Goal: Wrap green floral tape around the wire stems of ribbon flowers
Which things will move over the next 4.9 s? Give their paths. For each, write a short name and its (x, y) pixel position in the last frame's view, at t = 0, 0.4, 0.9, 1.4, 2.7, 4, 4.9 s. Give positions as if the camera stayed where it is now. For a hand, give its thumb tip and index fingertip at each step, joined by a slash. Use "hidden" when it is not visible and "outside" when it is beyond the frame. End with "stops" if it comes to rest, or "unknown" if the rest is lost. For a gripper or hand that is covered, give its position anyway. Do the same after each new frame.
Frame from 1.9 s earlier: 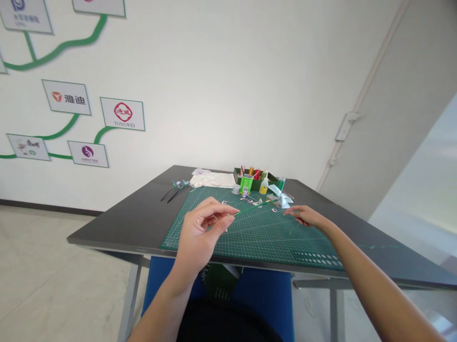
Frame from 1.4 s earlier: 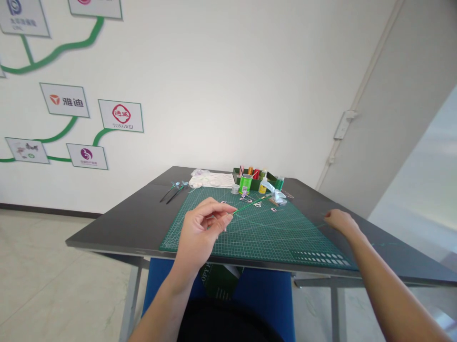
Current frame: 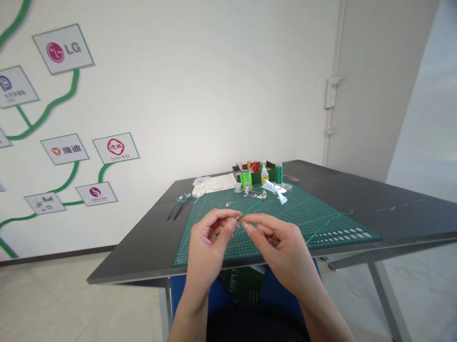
light blue ribbon flower with green stem: (258, 203) (262, 203) (267, 208) (276, 212) (268, 205) stops
thin green floral tape strand: (314, 233) (317, 232) (320, 227) (323, 226) stops
left hand: (237, 219)/(241, 216) (239, 219)/(239, 213) (240, 221)/(240, 215) (244, 225)/(244, 220) (254, 225)/(254, 237) (245, 223)/(243, 232) (243, 223)/(246, 232)

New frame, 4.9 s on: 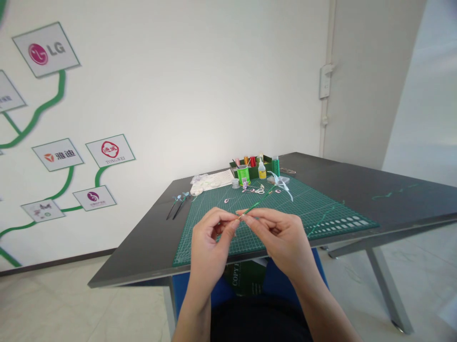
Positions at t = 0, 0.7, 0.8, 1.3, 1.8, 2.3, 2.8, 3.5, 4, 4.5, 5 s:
light blue ribbon flower with green stem: (262, 199) (265, 200) (265, 200) (264, 200) (264, 201) (253, 195) (248, 195) (261, 204) (275, 215) (241, 196) (231, 190)
thin green floral tape strand: (319, 217) (320, 219) (320, 219) (320, 219) (320, 220) (318, 218) (318, 219) (237, 192) (282, 193) (257, 209) (259, 201)
left hand: (238, 219)/(242, 228) (243, 220)/(242, 228) (243, 220)/(242, 228) (241, 221)/(241, 226) (239, 218)/(244, 227) (229, 213)/(236, 219) (225, 210)/(233, 216) (231, 213)/(242, 216) (237, 218)/(248, 224) (218, 212)/(225, 215) (218, 211)/(222, 206)
right hand: (244, 216)/(234, 221) (243, 215)/(234, 222) (243, 216)/(233, 221) (244, 216)/(235, 220) (245, 216)/(234, 219) (244, 220)/(231, 218) (245, 231)/(231, 233) (247, 174)/(229, 177) (240, 144)/(232, 145) (250, 197)/(249, 199) (273, 196)/(275, 195)

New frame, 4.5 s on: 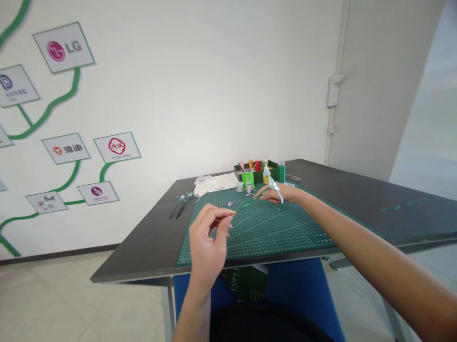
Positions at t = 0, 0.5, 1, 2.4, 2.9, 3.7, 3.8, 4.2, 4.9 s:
light blue ribbon flower with green stem: (253, 199) (243, 193) (244, 194) (282, 217) (304, 240) (260, 199) (256, 198) (239, 193) (247, 189)
thin green floral tape strand: (266, 214) (266, 206) (273, 203) (254, 204) (271, 206) (273, 212) (273, 212) (268, 207) (304, 227)
left hand: (229, 215)/(237, 218) (228, 213)/(233, 208) (232, 214)/(235, 208) (251, 225)/(260, 232) (262, 235)/(274, 245) (240, 220)/(243, 214) (239, 219)/(242, 214) (235, 218)/(231, 211) (242, 214)/(236, 207)
right hand: (256, 201)/(255, 203) (279, 201)/(281, 201) unknown

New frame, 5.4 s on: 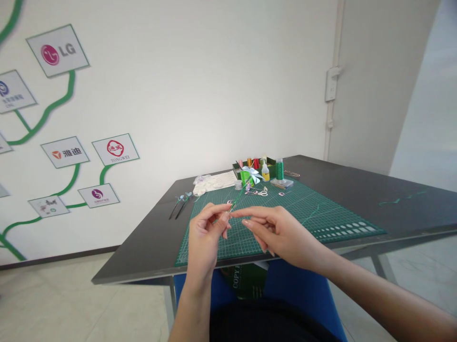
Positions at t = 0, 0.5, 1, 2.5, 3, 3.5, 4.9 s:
light blue ribbon flower with green stem: (241, 192) (252, 196) (275, 214) (237, 189) (247, 193) (246, 195) (283, 224)
thin green floral tape strand: (311, 215) (316, 211) (247, 201) (262, 208) (309, 205) (306, 212) (261, 210)
left hand: (232, 213)/(233, 207) (233, 215)/(237, 214) (244, 224)/(252, 230) (233, 216)/(228, 208) (237, 218)/(236, 211) (233, 217)/(236, 211) (248, 232)/(258, 239)
right hand: (242, 223)/(227, 219) (257, 228)/(234, 234) (240, 176)/(221, 185) unknown

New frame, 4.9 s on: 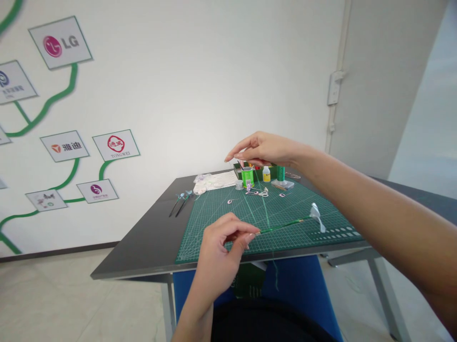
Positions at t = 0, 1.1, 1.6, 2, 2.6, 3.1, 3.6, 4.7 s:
light blue ribbon flower with green stem: (288, 224) (241, 189) (248, 194) (253, 197) (258, 201) (269, 209) (284, 219) (234, 186)
thin green floral tape strand: (266, 209) (276, 211) (309, 214) (306, 213) (240, 222) (291, 262) (259, 211) (275, 210)
left hand: (252, 231)/(262, 238) (237, 213)/(234, 206) (237, 215)/(238, 210) (236, 216)/(239, 213) (235, 218)/(242, 219) (239, 221)/(250, 225) (247, 228)/(255, 235) (234, 215)/(227, 207)
right hand: (236, 162)/(226, 166) (291, 179)/(293, 177) (244, 218)/(237, 211) (247, 222)/(236, 228) (250, 226)/(241, 238) (247, 207)/(233, 230) (232, 164)/(224, 167) (301, 182)/(305, 180)

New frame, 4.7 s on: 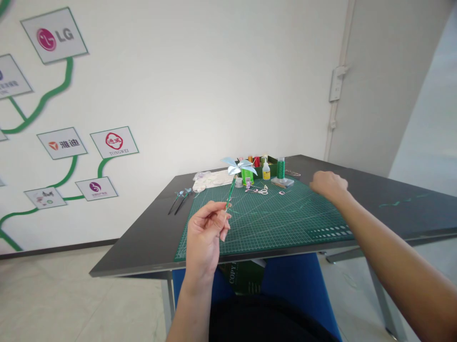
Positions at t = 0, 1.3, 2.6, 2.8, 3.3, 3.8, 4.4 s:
light blue ribbon flower with green stem: (233, 183) (257, 198) (273, 206) (264, 196) (249, 191) (251, 192) (258, 197)
thin green floral tape strand: (275, 208) (239, 219) (271, 219) (271, 214) (282, 205) (277, 208) (243, 217)
left hand: (233, 214)/(226, 205) (233, 216)/(238, 211) (240, 219)/(247, 219) (239, 217)/(245, 213) (239, 216)/(239, 210) (238, 216)/(239, 211) (237, 219)/(242, 217)
right hand: (301, 179)/(306, 177) (253, 224)/(235, 229) (258, 193)/(253, 195) (267, 199)/(263, 201) (302, 186)/(304, 190) (303, 198)/(302, 196) (244, 224)/(239, 221)

